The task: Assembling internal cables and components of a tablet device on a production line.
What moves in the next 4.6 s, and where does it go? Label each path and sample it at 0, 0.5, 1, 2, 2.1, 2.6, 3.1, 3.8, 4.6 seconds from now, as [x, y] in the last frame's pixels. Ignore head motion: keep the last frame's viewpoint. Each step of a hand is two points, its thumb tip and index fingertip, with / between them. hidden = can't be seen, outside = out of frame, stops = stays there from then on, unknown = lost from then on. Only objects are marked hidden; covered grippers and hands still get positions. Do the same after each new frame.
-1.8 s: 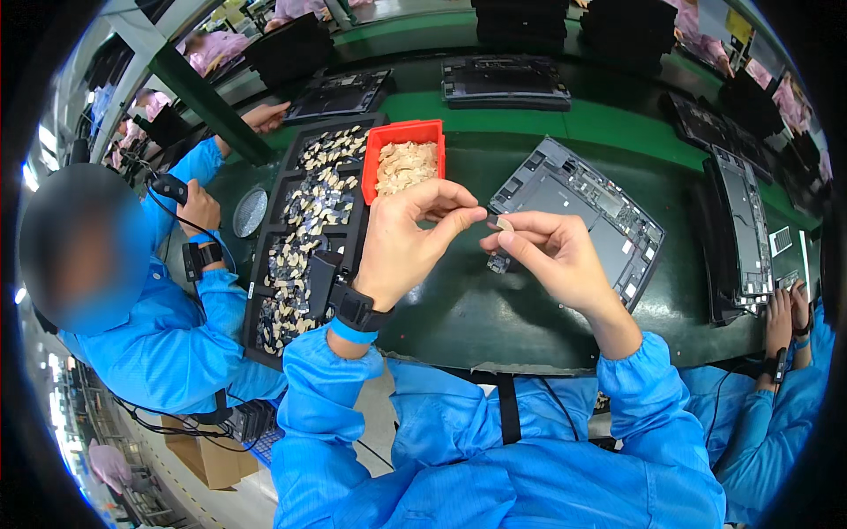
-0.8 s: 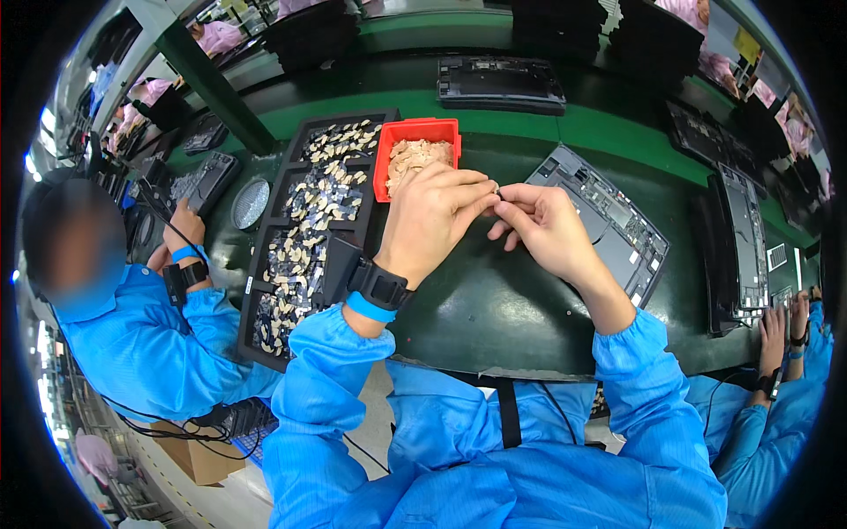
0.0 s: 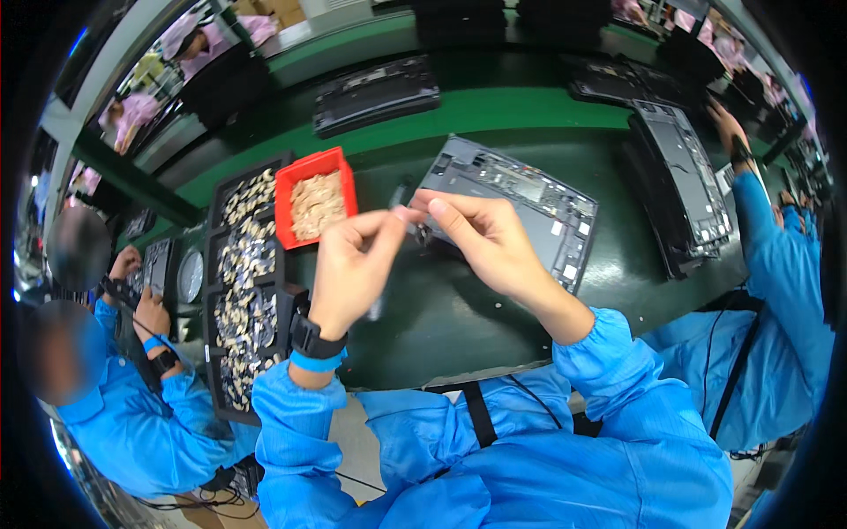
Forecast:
open tablet chassis on foam pad: [516, 212] [518, 234] [534, 294] [544, 331] stops
black flex cable: [418, 227] [598, 260] [580, 248] [567, 283] [567, 283] [566, 284] [587, 282] hidden hidden
beige adhesive backing piece: [369, 226] [355, 240] stops
left hand: [407, 213]/[415, 223] [470, 245]/[447, 207] [548, 275]/[566, 252] [549, 308]/[555, 286] [549, 307]/[555, 285] [548, 307]/[556, 284] [563, 301]/[565, 278] [584, 300]/[590, 287] [594, 293]/[598, 284]
right hand: [429, 217]/[418, 199] [600, 248]/[596, 236] [589, 244]/[588, 243] [572, 274]/[572, 274] [572, 273]/[572, 275] [570, 276]/[569, 277] [598, 255]/[597, 245] [617, 242]/[617, 239] [616, 244]/[616, 241]

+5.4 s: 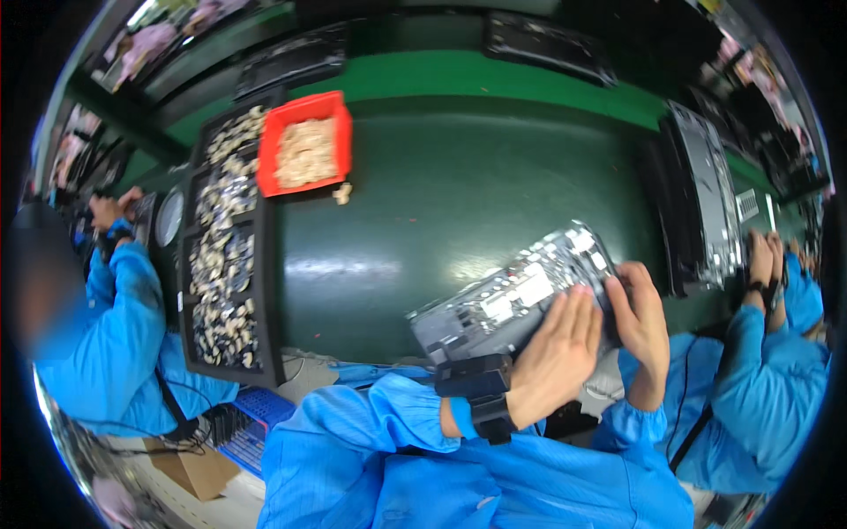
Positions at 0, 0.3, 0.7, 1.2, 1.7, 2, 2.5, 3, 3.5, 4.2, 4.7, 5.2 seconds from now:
open tablet chassis on foam pad: [516, 302] [511, 193] [289, 71] stops
open tablet chassis on foam pad: [549, 48] [549, 48] [549, 48] [549, 48] [549, 48] [549, 48] [562, 28] [561, 202] [539, 202] [525, 208] [513, 217] [513, 217]
black flex cable: hidden hidden hidden hidden hidden hidden hidden hidden [247, 268] [231, 228] [428, 323] [443, 300]
left hand: [571, 368]/[589, 308] [545, 347]/[567, 294] [484, 342]/[493, 323] [269, 446]/[269, 455] [241, 431]/[275, 484] [414, 343]/[407, 371] [492, 329]/[481, 328] [289, 339]/[284, 333] [241, 255]/[239, 245] [207, 234]/[214, 222] [396, 320]/[406, 305] [432, 309]/[430, 289]
right hand: [611, 282]/[614, 276] [630, 168]/[618, 174] [464, 26]/[475, 18] [359, 428]/[357, 385] [343, 410]/[373, 372] [531, 120]/[530, 108] [622, 39]/[619, 40] [648, 229]/[643, 211] [621, 232]/[618, 214] [605, 266]/[607, 233] [571, 304]/[568, 269] [455, 310]/[447, 296]

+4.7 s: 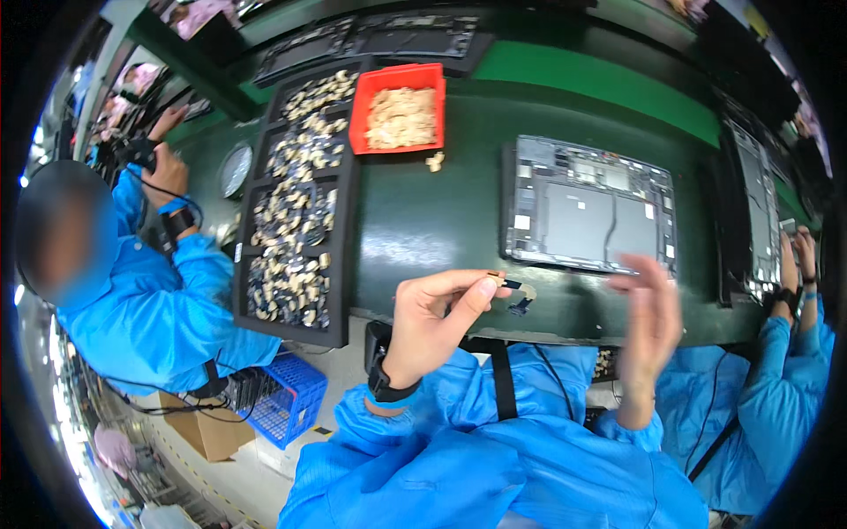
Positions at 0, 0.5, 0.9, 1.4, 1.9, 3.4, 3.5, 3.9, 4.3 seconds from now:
open tablet chassis on foam pad: [590, 206] [590, 206] [590, 206] [590, 206] [590, 206] [590, 206] [590, 206] [586, 264] [582, 281]
black flex cable: [517, 292] [529, 274] [528, 282] [542, 221] [530, 254] [626, 260] [625, 267] [657, 280] [650, 271]
left hand: [488, 285]/[497, 273] [519, 281]/[520, 261] [504, 266]/[507, 253] [527, 250]/[530, 229] [517, 242]/[518, 231] [626, 286]/[611, 272] [632, 288]/[619, 264] [606, 248]/[627, 221] [602, 273]/[620, 246]
right hand: [642, 293]/[642, 261] [539, 286]/[531, 272] [545, 276]/[529, 264] [549, 237]/[531, 214] [540, 257]/[526, 236] [635, 250]/[624, 234] [644, 248]/[634, 231] [657, 272]/[654, 269] [655, 254]/[652, 254]

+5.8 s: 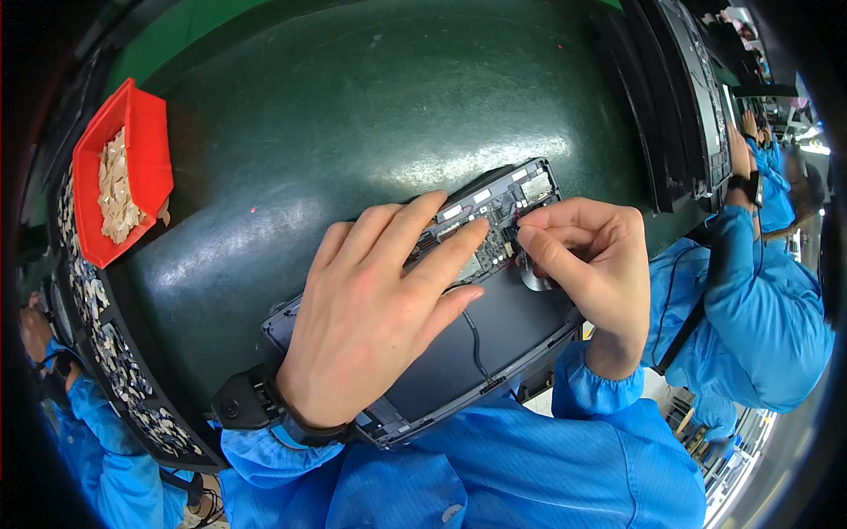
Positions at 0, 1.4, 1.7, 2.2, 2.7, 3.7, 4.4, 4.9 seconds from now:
open tablet chassis on foam pad: [430, 307] [430, 306] [433, 311] [439, 310] [451, 304] [436, 287] [433, 286] [417, 270]
black flex cable: [527, 258] [521, 255] [518, 251] [515, 243] hidden hidden hidden hidden
left hand: [462, 300]/[472, 229] [460, 298]/[480, 242] [463, 288]/[487, 240] [468, 273]/[484, 228] [545, 267]/[548, 250] [542, 269]/[551, 250] [557, 279]/[552, 251] [507, 324]/[540, 256]
right hand: [526, 236]/[518, 227] [522, 239]/[516, 234] [523, 230]/[514, 224] [521, 220]/[512, 200] [584, 153]/[586, 137] [575, 162]/[573, 150] [574, 161]/[572, 149] [543, 224]/[546, 208]

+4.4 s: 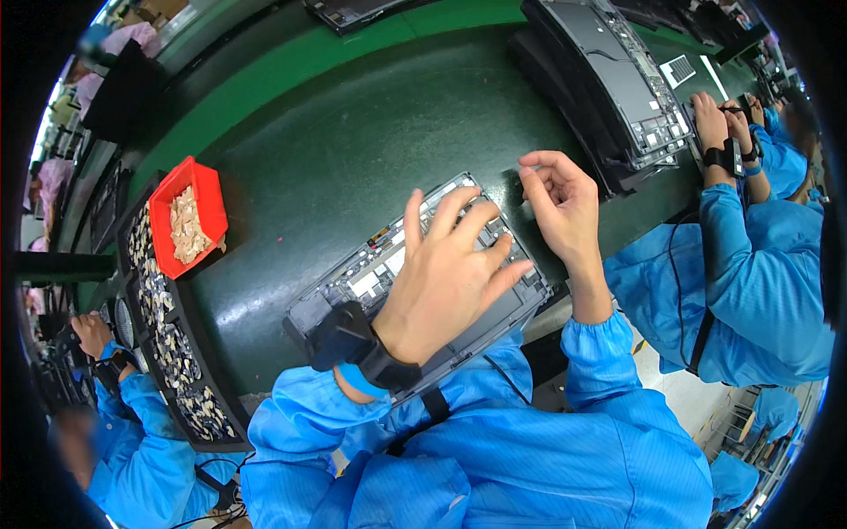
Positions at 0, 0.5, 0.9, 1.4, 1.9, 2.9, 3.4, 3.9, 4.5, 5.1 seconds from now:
open tablet chassis on foam pad: [421, 294] [410, 279] [388, 287] [147, 139] [125, 181] [125, 181] [125, 181] [125, 181] [125, 181] hidden
open tablet chassis on foam pad: [360, 12] [360, 12] [360, 12] [373, 1] outside [386, 205] [376, 224] [362, 238] stops
black flex cable: hidden hidden hidden hidden hidden hidden [195, 352] [167, 371] hidden hidden
left hand: [511, 270]/[504, 248] [489, 322]/[497, 256] [500, 312]/[505, 243] [405, 340]/[389, 289] [416, 349]/[411, 312] [189, 379]/[171, 365] [197, 357]/[191, 350] [156, 369]/[153, 366] [367, 357]/[369, 346] [407, 372]/[407, 357]
right hand: [522, 173]/[520, 163] [504, 231]/[509, 219] [520, 222]/[510, 214] outside outside [531, 174]/[525, 143] [528, 185]/[526, 152] [590, 293]/[612, 251] [380, 360]/[367, 340] [449, 336]/[442, 328]

